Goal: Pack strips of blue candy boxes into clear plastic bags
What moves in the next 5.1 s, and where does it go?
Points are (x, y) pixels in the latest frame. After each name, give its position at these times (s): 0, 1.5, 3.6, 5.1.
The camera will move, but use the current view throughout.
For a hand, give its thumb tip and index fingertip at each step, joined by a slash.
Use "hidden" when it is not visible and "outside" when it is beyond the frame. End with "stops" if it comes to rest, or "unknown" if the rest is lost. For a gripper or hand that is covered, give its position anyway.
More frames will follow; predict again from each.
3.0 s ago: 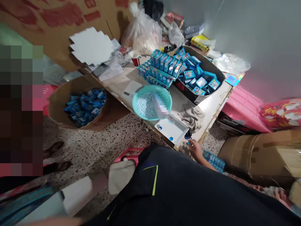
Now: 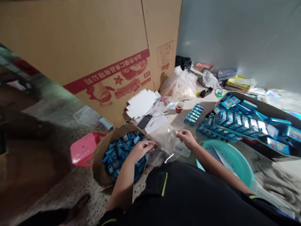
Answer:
clear plastic bag: (163, 146) (129, 195) (160, 175) (164, 167)
strip of blue candy boxes: (240, 122) (240, 122) (240, 122) (235, 126)
left hand: (155, 144)/(155, 145) (148, 191)/(151, 187) (158, 163)/(163, 156) (158, 153)/(157, 151)
right hand: (175, 133)/(179, 138) (148, 185)/(140, 184) (161, 163)/(158, 160) (249, 137)/(248, 138)

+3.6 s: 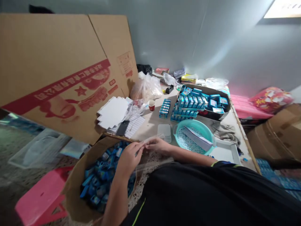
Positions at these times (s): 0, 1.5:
clear plastic bag: (147, 158) (147, 147)
left hand: (142, 148)/(145, 142) (138, 138)/(138, 138)
right hand: (145, 147)/(143, 149) (202, 111)/(201, 112)

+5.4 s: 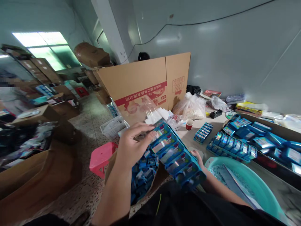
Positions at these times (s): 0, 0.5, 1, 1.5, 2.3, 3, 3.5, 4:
clear plastic bag: (158, 133) (158, 141) (168, 145) (167, 142) (156, 150) (152, 165) (155, 171) (159, 184)
strip of blue candy boxes: (175, 156) (168, 170) (171, 172) (171, 174) (166, 193) (164, 201) (166, 199) (165, 196)
left hand: (155, 133)/(157, 131) (157, 136)/(161, 135) (165, 137)/(167, 137) (161, 149)/(164, 146) (152, 177)/(155, 175) (135, 187)/(136, 160) (145, 197)/(136, 180) (148, 205)/(150, 209)

